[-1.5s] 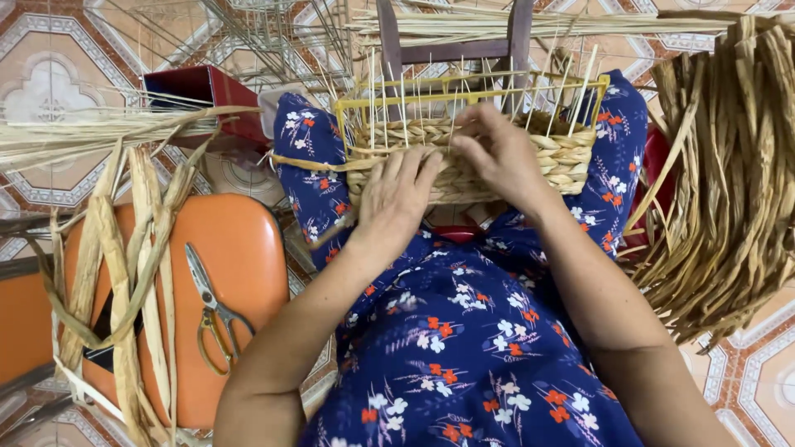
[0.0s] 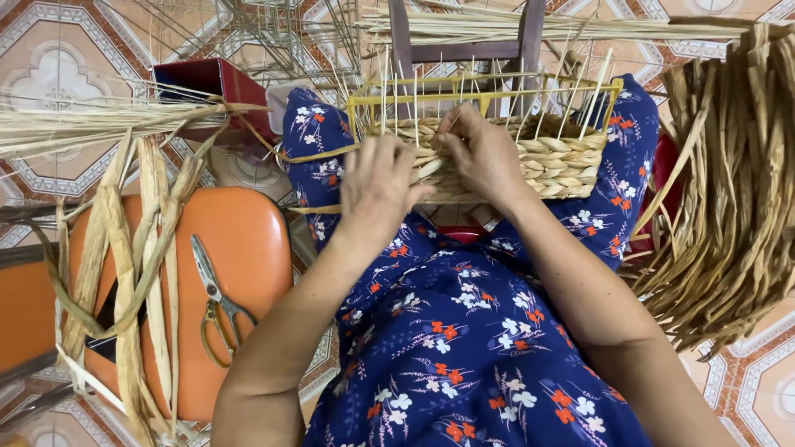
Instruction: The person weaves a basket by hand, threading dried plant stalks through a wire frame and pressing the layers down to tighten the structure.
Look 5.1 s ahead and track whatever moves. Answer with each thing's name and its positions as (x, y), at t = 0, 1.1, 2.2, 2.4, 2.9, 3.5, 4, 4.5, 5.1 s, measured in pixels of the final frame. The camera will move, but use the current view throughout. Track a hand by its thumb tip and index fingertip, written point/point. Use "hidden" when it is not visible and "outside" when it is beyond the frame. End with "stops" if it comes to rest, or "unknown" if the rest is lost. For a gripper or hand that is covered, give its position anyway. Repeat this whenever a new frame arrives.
left hand: (423, 173)/(409, 149) (427, 139)/(424, 140) (371, 164)/(361, 143) (388, 152)/(378, 145) (400, 131)/(403, 130) (385, 180)/(370, 137) (370, 154)/(356, 147) (381, 124)/(378, 128) (361, 156)/(344, 168)
right hand: (442, 134)/(447, 129) (433, 138)/(434, 130) (400, 159)/(399, 147) (401, 146)/(407, 139) (412, 139)/(408, 137) (406, 133)/(407, 128) (385, 155)/(388, 145) (399, 136)/(399, 131) (386, 143)/(388, 140)

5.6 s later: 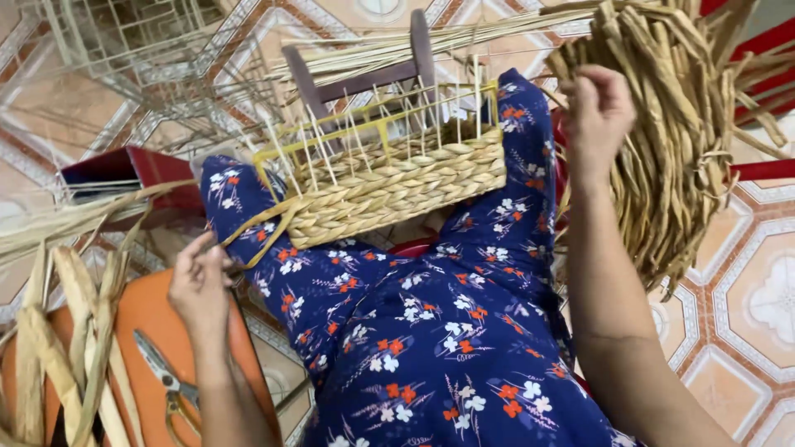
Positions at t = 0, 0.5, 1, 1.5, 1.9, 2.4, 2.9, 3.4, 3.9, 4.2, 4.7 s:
woven basket on yellow wire frame: (388, 171) (388, 171) (388, 171) (388, 171) (390, 164) (402, 160) (401, 160) (403, 158) (394, 161) stops
dried plant stalk: hidden (586, 82) (363, 193) (11, 317) (141, 294) (157, 294) (150, 289) (154, 290) (134, 271) (175, 304) (159, 280)
left hand: (218, 249)/(210, 235) (221, 235)/(211, 220) (267, 193)/(285, 156) outside/(20, 219) (262, 210)/(265, 199) (300, 202)/(296, 193) (303, 205)/(295, 201) (289, 216)/(276, 201) (269, 216)/(243, 214) (297, 230)/(270, 222) (259, 190)/(264, 173)
right hand: (573, 87)/(572, 80) (586, 141)/(585, 147) (439, 238)/(434, 229) (378, 208)/(369, 201) (299, 188)/(297, 175) (330, 213)/(332, 208) (310, 208)/(315, 203) (297, 164)/(306, 160) (283, 195)/(284, 187) (294, 184)/(288, 167) (288, 197)/(274, 184)

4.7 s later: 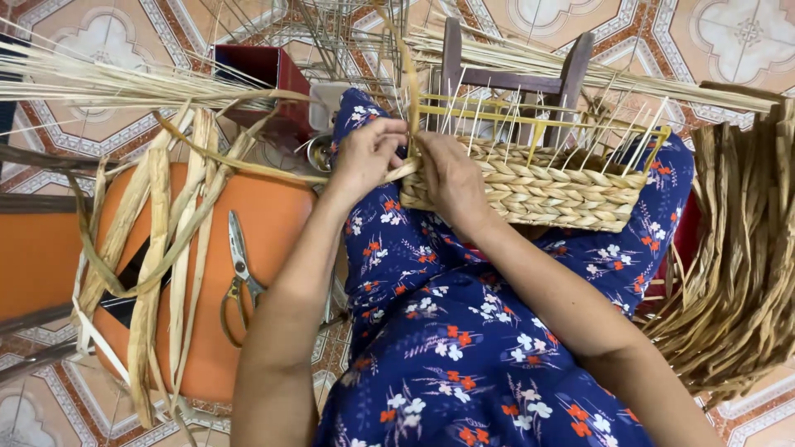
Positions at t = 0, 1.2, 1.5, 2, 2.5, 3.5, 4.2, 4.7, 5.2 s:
woven basket on yellow wire frame: (529, 165) (522, 164) (519, 164) (528, 163) (525, 165) (490, 135) (515, 180) (532, 182) (537, 183)
dried plant stalk: (273, 173) (265, 206) (265, 206) (265, 206) (264, 183) (404, 150) (426, 190) (416, 172) (503, 62)
left hand: (392, 134)/(402, 121) (325, 124)/(333, 132) (302, 133)/(308, 133) (276, 140)/(243, 132) (396, 165)/(391, 150) (366, 165)/(358, 162) (364, 194)/(364, 177) (591, 216)/(615, 197) (667, 229)/(644, 212)
right hand: (425, 151)/(422, 134) (554, 170)/(542, 161) (551, 171)/(539, 164) (496, 162)/(486, 153) (418, 144)/(416, 134) (574, 140)/(588, 124) (626, 217)/(623, 201) (672, 224)/(680, 201) (623, 210)/(636, 197)

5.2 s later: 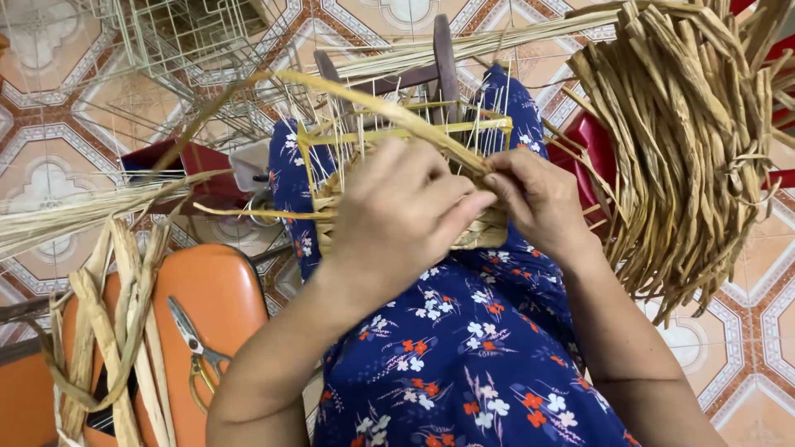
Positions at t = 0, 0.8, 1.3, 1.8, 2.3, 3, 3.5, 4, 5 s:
dried plant stalk: (342, 92) (319, 183) (335, 188) (305, 100) (275, 197) (303, 237) (306, 229) (333, 107) (392, 196)
left hand: (482, 199)/(459, 190) (424, 192)/(410, 187) (435, 220)/(426, 206) (316, 138)/(376, 173) (482, 151)/(480, 153) (427, 197)/(426, 187) (412, 223)/(428, 183) (421, 195)/(403, 187) (375, 201)/(358, 197)
right hand: (488, 180)/(491, 165) (484, 179)/(480, 172) (517, 166)/(512, 150) (473, 181)/(474, 167) (486, 183)/(494, 167) (465, 184)/(462, 175) (496, 165)/(497, 156) (451, 185)/(454, 174) (442, 183)/(443, 175)

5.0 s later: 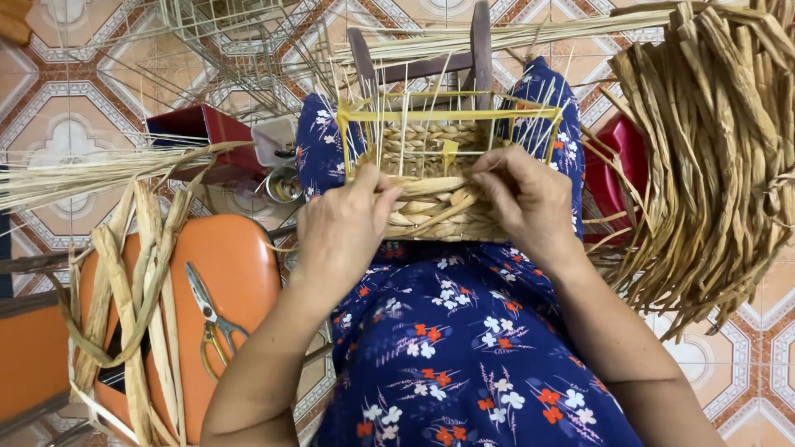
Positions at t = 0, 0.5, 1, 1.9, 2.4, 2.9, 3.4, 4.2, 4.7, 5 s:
dried plant stalk: (416, 186) (323, 184) (433, 187) (442, 204) (432, 213) (439, 207) (440, 210) (402, 235) stops
left hand: (403, 190)/(386, 184) (437, 198)/(437, 183) (428, 203)/(421, 191) (442, 173)/(440, 166) (416, 171)/(414, 173) (431, 183)/(415, 189) (434, 187)/(418, 181) (373, 179)/(372, 174) (313, 184)/(319, 170) (308, 205)/(322, 180)
right hand: (474, 177)/(476, 169) (473, 183)/(473, 166) (464, 174)/(466, 162) (470, 180)/(464, 165) (460, 174)/(465, 167) (488, 169)/(492, 167) (457, 187)/(464, 176) (536, 158)/(555, 130) (580, 162)/(586, 139) (542, 161)/(547, 130)

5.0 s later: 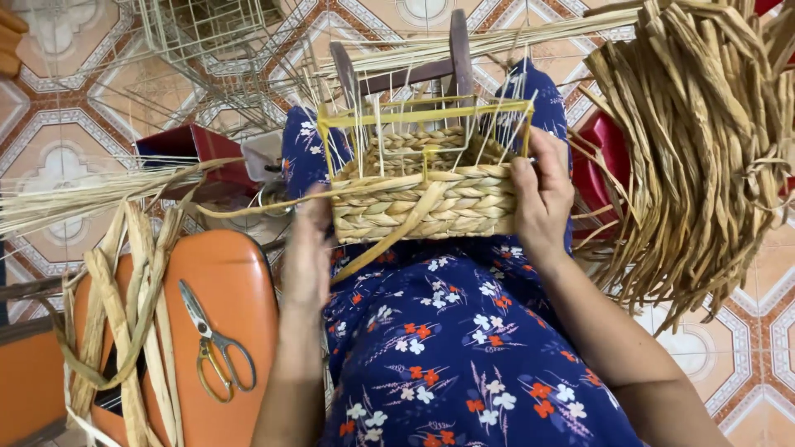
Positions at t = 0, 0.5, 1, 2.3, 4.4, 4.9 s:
dried plant stalk: hidden hidden (625, 140) (309, 261) (192, 335) (219, 301)
left hand: (296, 215)/(309, 190) (365, 247)/(335, 208) (311, 239)/(306, 222) (79, 229)/(93, 221) unknown
right hand: (522, 159)/(524, 129) (572, 124)/(560, 109) (625, 156)/(639, 155) (478, 266)/(460, 251) (540, 426)/(555, 401) (483, 299)/(479, 264)

